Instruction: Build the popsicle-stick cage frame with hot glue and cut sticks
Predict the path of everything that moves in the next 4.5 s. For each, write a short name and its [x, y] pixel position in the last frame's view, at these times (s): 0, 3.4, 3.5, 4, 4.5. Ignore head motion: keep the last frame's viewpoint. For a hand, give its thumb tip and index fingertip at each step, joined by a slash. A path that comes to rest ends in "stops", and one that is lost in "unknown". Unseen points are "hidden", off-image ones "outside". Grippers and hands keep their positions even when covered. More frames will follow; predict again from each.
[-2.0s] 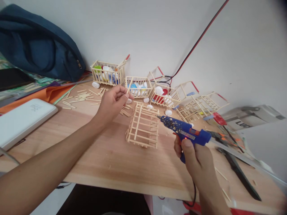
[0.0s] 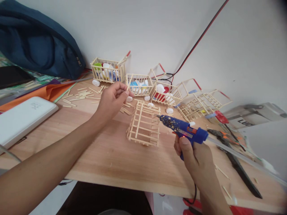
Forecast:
blue hot glue gun: [185, 130] [193, 160] [191, 160] [190, 158] [189, 158]
right hand: [180, 137]/[179, 151] [190, 171]/[190, 185] [188, 171]/[190, 187] [187, 169]/[190, 187] [186, 170]/[189, 187]

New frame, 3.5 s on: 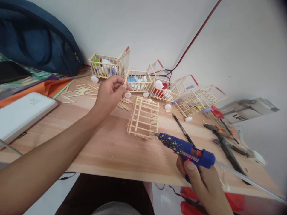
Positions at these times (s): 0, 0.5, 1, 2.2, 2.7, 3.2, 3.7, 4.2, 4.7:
blue hot glue gun: [187, 150] [186, 149] [186, 149] [186, 150] [186, 150] [190, 148] [185, 142] stops
right hand: [185, 160]/[186, 175] [183, 158]/[186, 175] [183, 159]/[186, 175] [184, 159]/[186, 177] [184, 159]/[185, 176] [187, 159]/[188, 176] [181, 152]/[176, 159] stops

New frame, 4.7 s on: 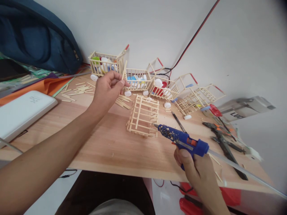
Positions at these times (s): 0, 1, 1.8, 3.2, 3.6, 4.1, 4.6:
blue hot glue gun: [184, 140] [210, 149] hidden hidden hidden hidden hidden
short cut wooden stick: [124, 72] [122, 71] [131, 89] [166, 129] [161, 116] [155, 117] [155, 116]
left hand: [127, 81]/[124, 83] [124, 81]/[123, 81] [138, 93]/[132, 88] [162, 151]/[160, 143] [155, 139]/[164, 140] [142, 137]/[155, 138] [142, 137]/[155, 136]
right hand: [181, 148]/[175, 156] [196, 159]/[183, 150] unknown

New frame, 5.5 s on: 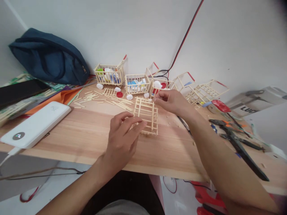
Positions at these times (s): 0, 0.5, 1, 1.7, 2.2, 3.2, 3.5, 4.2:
left hand: [136, 129]/[149, 124] [149, 136]/[157, 129] [150, 135]/[157, 129] [150, 135]/[158, 128] [150, 136]/[158, 129] [135, 114]/[143, 109] [139, 109]/[151, 105] [147, 111]/[154, 109]
right hand: [154, 100]/[159, 105] [156, 100]/[161, 105] [155, 101]/[156, 103] [159, 122]/[151, 112] [159, 121]/[152, 110] [158, 123]/[153, 108] [163, 130]/[155, 117] [156, 135]/[151, 124]

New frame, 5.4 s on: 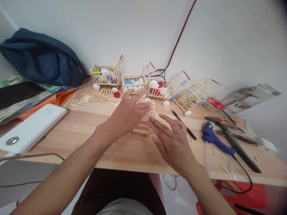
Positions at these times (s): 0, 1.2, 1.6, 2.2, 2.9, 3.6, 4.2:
left hand: [144, 110]/[151, 111] [142, 103]/[134, 98] [142, 105]/[135, 98] [137, 102]/[134, 99] [133, 101]/[132, 98] stops
right hand: [155, 136]/[148, 124] [150, 110]/[144, 107] [149, 110]/[144, 108] [156, 112]/[153, 107] [207, 94]/[204, 90] [209, 90]/[201, 93] [211, 96]/[205, 95]

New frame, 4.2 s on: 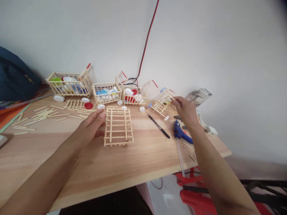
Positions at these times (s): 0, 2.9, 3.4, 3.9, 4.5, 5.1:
empty stick cart with blue and white wheels: [163, 103] [167, 109] stops
chopsticks in green-printed wrapper: hidden hidden hidden outside [120, 165] [152, 174]
left hand: [108, 112]/[106, 109] outside unknown

